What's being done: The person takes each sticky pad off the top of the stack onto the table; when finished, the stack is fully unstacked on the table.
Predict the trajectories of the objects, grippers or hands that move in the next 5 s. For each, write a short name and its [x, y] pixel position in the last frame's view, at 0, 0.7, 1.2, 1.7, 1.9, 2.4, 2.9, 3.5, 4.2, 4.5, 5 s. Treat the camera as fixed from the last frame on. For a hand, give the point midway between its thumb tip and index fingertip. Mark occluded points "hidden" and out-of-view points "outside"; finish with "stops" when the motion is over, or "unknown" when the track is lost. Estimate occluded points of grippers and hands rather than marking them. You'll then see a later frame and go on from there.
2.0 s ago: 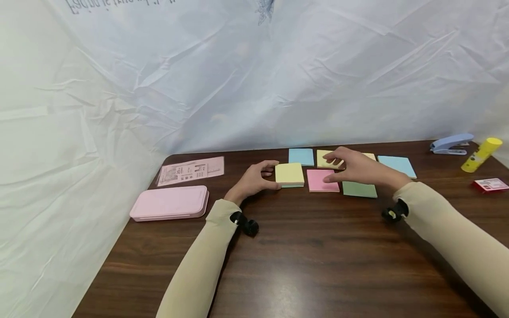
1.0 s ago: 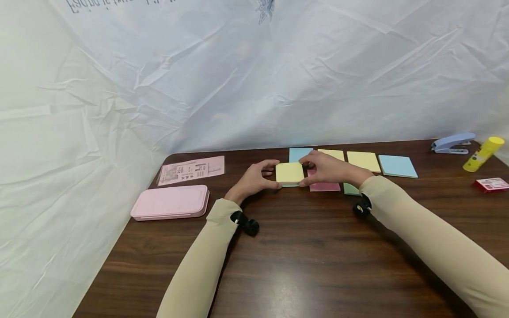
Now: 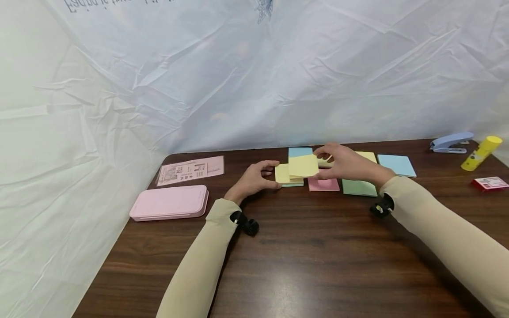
yellow sticky note pad: [303, 166] [345, 166] [374, 170] [393, 179] [397, 182] [401, 187] stops
right hand: [317, 167] [359, 167] [393, 172] [413, 181] [418, 183] [421, 188] [420, 191] [405, 175] [344, 165] [325, 166] [306, 169]

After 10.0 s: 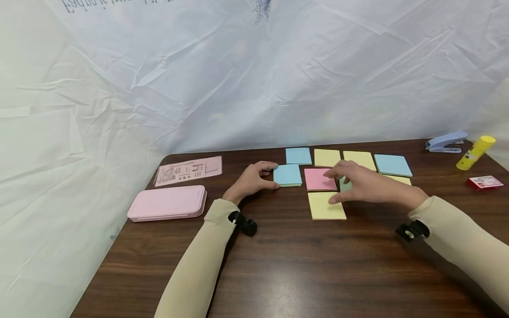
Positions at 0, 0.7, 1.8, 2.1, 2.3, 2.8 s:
right hand: [328, 191] [300, 172] stops

